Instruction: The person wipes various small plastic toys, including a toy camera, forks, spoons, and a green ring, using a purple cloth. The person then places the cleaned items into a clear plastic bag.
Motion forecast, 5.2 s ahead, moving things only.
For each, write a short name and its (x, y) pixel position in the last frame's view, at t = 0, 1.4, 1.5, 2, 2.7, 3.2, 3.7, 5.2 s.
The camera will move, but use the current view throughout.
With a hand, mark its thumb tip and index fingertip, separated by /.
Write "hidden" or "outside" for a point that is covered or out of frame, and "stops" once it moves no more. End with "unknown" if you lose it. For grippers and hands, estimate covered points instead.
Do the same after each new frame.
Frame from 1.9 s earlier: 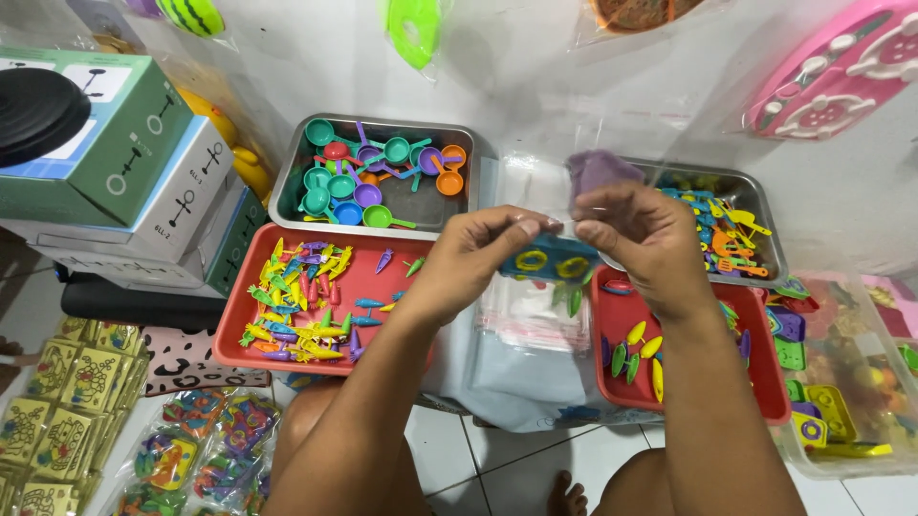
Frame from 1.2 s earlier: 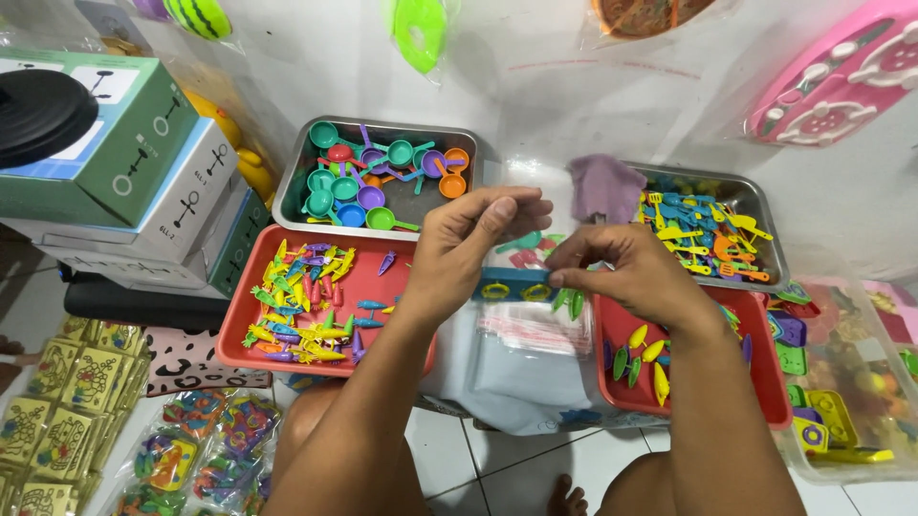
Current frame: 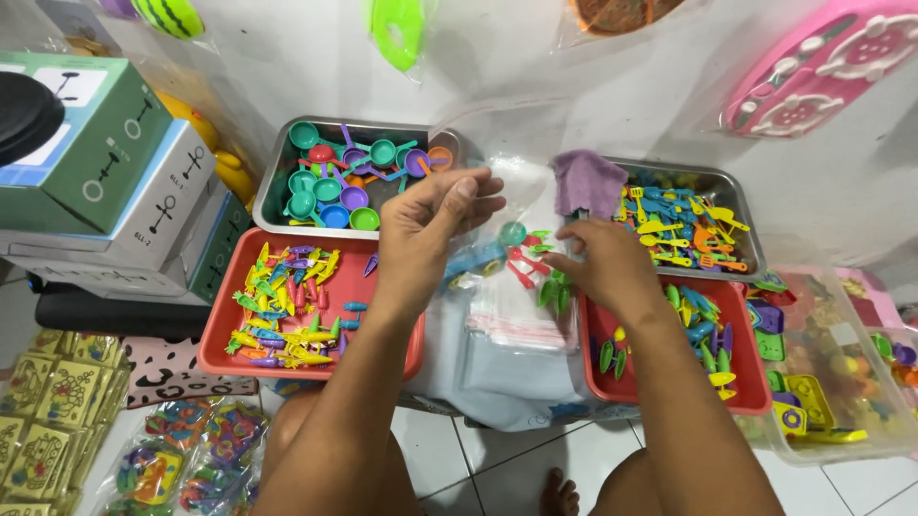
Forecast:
clear plastic bag: (491, 201) (540, 251) (542, 251) (507, 236) (478, 205) (483, 198) (510, 208) (543, 255)
blue toy camera with yellow rings: (475, 262) (512, 305) (514, 309) (490, 294) (457, 277) (461, 272) (486, 268) (505, 316)
teal toy pan: (514, 234) (662, 192) (659, 197) (605, 213) (493, 283) (493, 284) (493, 284) hidden
bunch of red toy utensils: (526, 261) (526, 261) (526, 261) (526, 261) (526, 261) (530, 244) (543, 253) (668, 195)
left hand: (472, 183)/(487, 171) (549, 249)/(562, 237) (552, 253)/(566, 242) (506, 209)/(518, 193) (478, 189)/(489, 178) (475, 187)/(483, 175) (504, 202)/(515, 189) (554, 266)/(563, 257)
right hand: (549, 260)/(556, 239) (696, 195)/(719, 182) (675, 194)/(699, 181) (631, 190)/(629, 176) (531, 294)/(533, 287) (558, 237)/(551, 233) (576, 246)/(576, 226) (707, 196)/(724, 184)

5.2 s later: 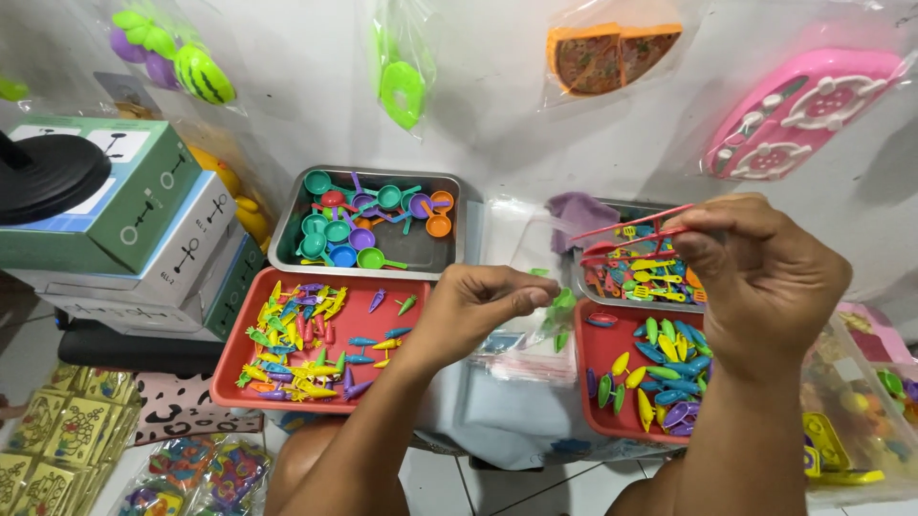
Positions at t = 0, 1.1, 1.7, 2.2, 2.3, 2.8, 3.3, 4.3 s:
clear plastic bag: (534, 287) (543, 274) (552, 240) (549, 255) (548, 254) (547, 262) (545, 259) (544, 243)
blue toy camera with yellow rings: (499, 344) (501, 342) (514, 322) (522, 323) (526, 317) (534, 330) (529, 319) (520, 332)
bunch of red toy utensils: (631, 232) (546, 274) (563, 229) (548, 265) (552, 257) (545, 282) (544, 278) (537, 273)
left hand: (544, 297)/(552, 289) (534, 283)/(545, 270) (530, 301)/(535, 281) (541, 301)/(540, 284) (544, 312)/(545, 287) (554, 315)/(552, 294) (545, 337)/(550, 268) (535, 336)/(543, 279)
right hand: (676, 233)/(691, 222) (597, 258)/(605, 211) (571, 249)/(578, 234) (561, 258)/(565, 240) (569, 253)/(574, 237) (556, 275)/(558, 250) (542, 279)/(547, 260) (551, 289)/(548, 265)

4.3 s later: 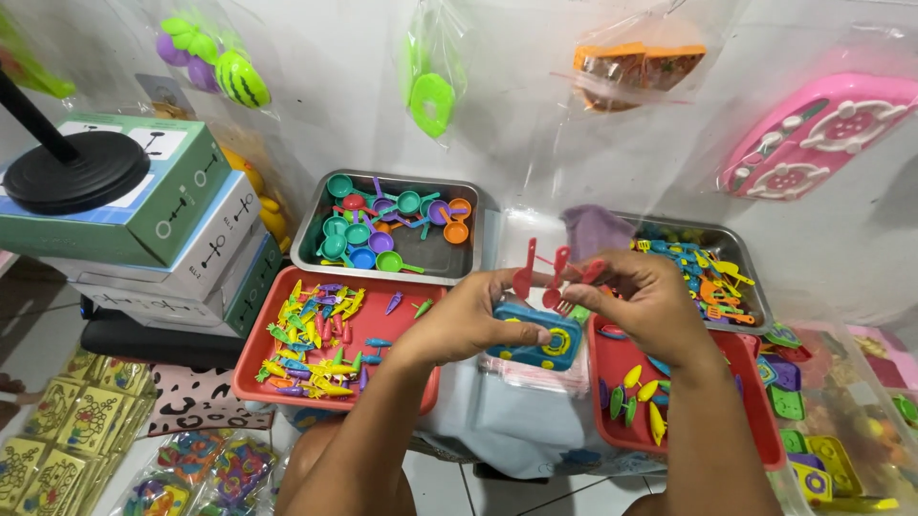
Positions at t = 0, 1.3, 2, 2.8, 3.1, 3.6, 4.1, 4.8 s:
clear plastic bag: (562, 251) (579, 243) (582, 241) (605, 248) (621, 243) (612, 241) (607, 251) (622, 243)
blue toy camera with yellow rings: (536, 337) (537, 338) (541, 338) (546, 326) (551, 334) (552, 336) (545, 337) (555, 327)
bunch of red toy utensils: (555, 280) (549, 290) (550, 284) (557, 284) (554, 292) (557, 300) (565, 290) (566, 285)
left hand: (552, 341)/(560, 286) (558, 334)/(557, 309) (557, 343)/(551, 283) (563, 342)/(559, 293) (563, 348)/(557, 299) (565, 347)/(561, 296) (565, 339)/(560, 291) (563, 346)/(562, 272)
right hand: (568, 296)/(566, 272) (557, 290)/(563, 275) (555, 283)/(564, 271) (563, 299)/(570, 249) (555, 279)/(564, 261) (547, 281)/(559, 269) (584, 271)/(592, 248) (582, 275)/(594, 256)

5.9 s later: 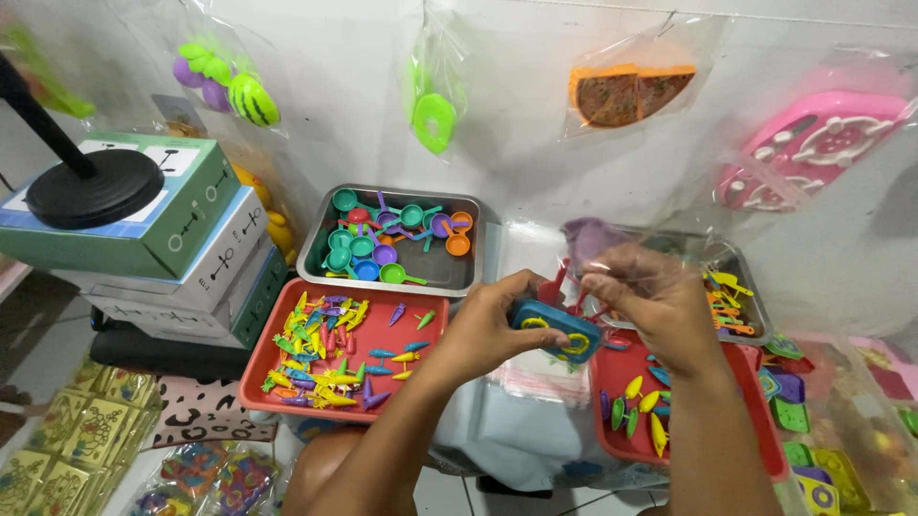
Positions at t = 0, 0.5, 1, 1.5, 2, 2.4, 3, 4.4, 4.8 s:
clear plastic bag: (617, 258) (621, 289) (601, 328) (632, 234) (633, 232) (619, 230) (605, 229) (583, 236) (557, 254)
blue toy camera with yellow rings: (556, 330) (542, 332) (537, 353) (551, 322) (562, 314) (559, 306) (553, 304) (553, 304) (543, 304)
bunch of red toy utensils: (565, 291) (566, 302) (565, 331) (574, 287) (584, 281) (581, 265) (571, 268) (562, 278) (554, 287)
left hand: (557, 344)/(551, 301) (554, 344)/(531, 323) (540, 366)/(537, 339) (558, 336)/(553, 296) (563, 348)/(562, 311) (562, 341)/(559, 308) (552, 335)/(549, 304) (555, 337)/(555, 302) (564, 329)/(562, 280)
right hand: (590, 282)/(592, 261) (711, 233)/(766, 187) (606, 317)/(613, 305) (595, 267)/(603, 236) (603, 261)/(611, 249) (594, 291)/(599, 273) (615, 268)/(619, 256) (595, 269)/(591, 265) (577, 276)/(573, 274)

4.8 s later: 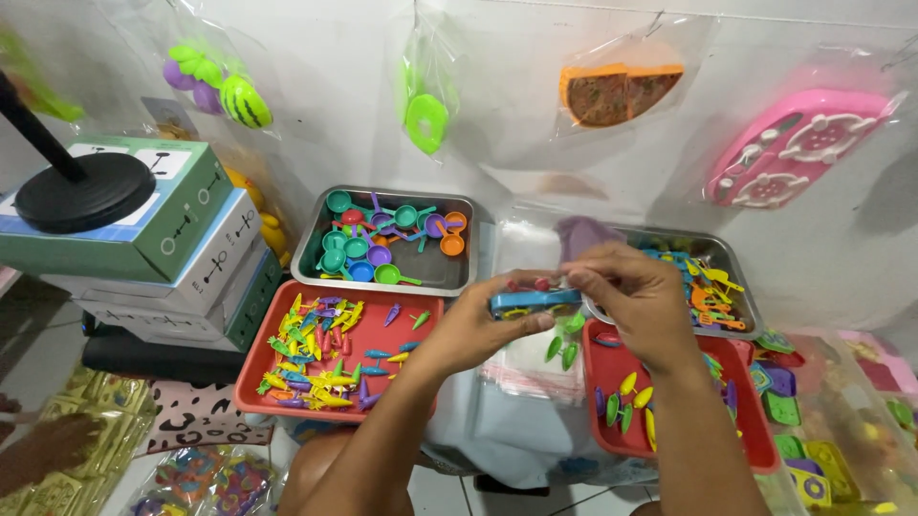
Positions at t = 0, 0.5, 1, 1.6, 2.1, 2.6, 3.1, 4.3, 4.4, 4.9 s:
clear plastic bag: (548, 251) (541, 238) (536, 241) (492, 259) (495, 255) (505, 293) (508, 302) (525, 303) stops
blue toy camera with yellow rings: (535, 301) (529, 285) (530, 282) (492, 313) (484, 312) (494, 317) (502, 348) (509, 345) stops
bunch of red toy utensils: (545, 284) (545, 252) (549, 260) (497, 298) (502, 311) (506, 323) (511, 335) hidden hidden hidden
green toy pot: (571, 322) (571, 322) (571, 322) (571, 322) (565, 317) (625, 249) (564, 233) (533, 262) (537, 257) (567, 250)
left hand: (556, 325)/(553, 277) (538, 297)/(519, 235) (540, 302)/(520, 235) (498, 248)/(510, 243) (501, 254)/(510, 247) (523, 259)/(533, 248) (542, 269)/(541, 257) (553, 296)/(540, 276) (555, 296)/(546, 273) (558, 308)/(549, 269)
right hand: (567, 272)/(564, 271) (552, 296)/(566, 243) (547, 314)/(556, 244) (558, 318)/(545, 284) (574, 311)/(575, 309) (641, 240)/(637, 222) (596, 209)/(596, 205) (555, 239)/(562, 253) (562, 234)/(567, 248) (584, 232)/(581, 247)

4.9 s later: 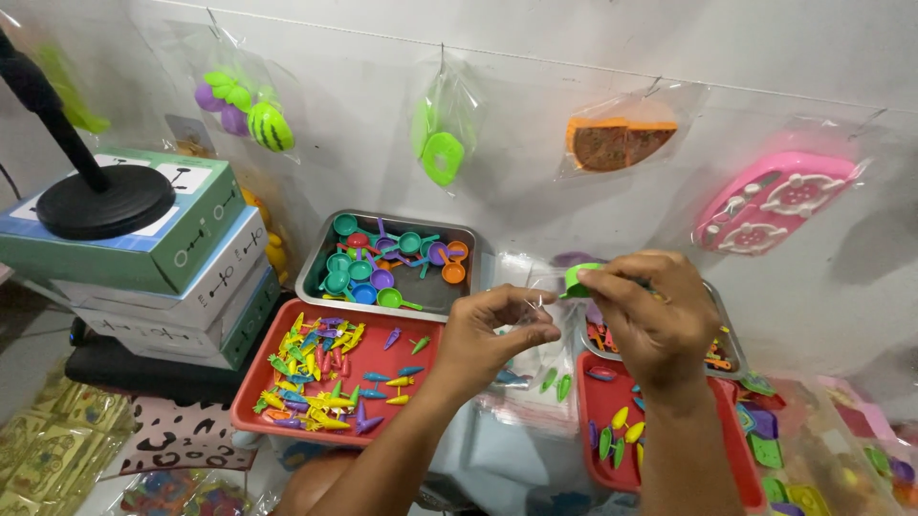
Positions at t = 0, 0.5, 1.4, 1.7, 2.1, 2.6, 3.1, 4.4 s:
clear plastic bag: (531, 333) (534, 339) (532, 308) (539, 305) (545, 309) (563, 313) (570, 319) (580, 269)
blue toy camera with yellow rings: (511, 378) (519, 376) (510, 360) (536, 354) (534, 362) (541, 375) (545, 388) (556, 354)
bunch of red toy utensils: hidden hidden (517, 346) (540, 341) (544, 349) (556, 357) (557, 372) hidden
green toy pot: (581, 281) (557, 308) (519, 279) (525, 283) (530, 281) (561, 286) (559, 319) (551, 315)
left hand: (559, 338)/(551, 300) (563, 335)/(557, 305) (525, 297)/(520, 273) (530, 301)/(520, 260) (551, 332)/(533, 264) (562, 352)/(562, 313) (568, 357)/(566, 343) (568, 363)/(562, 334)
right hand: (588, 267)/(585, 280) (563, 288)/(560, 293) (552, 299)/(552, 291) (562, 293)/(561, 284) (571, 283)/(571, 277) (589, 280)/(587, 269) (615, 270)/(612, 272) (560, 292)/(567, 269)

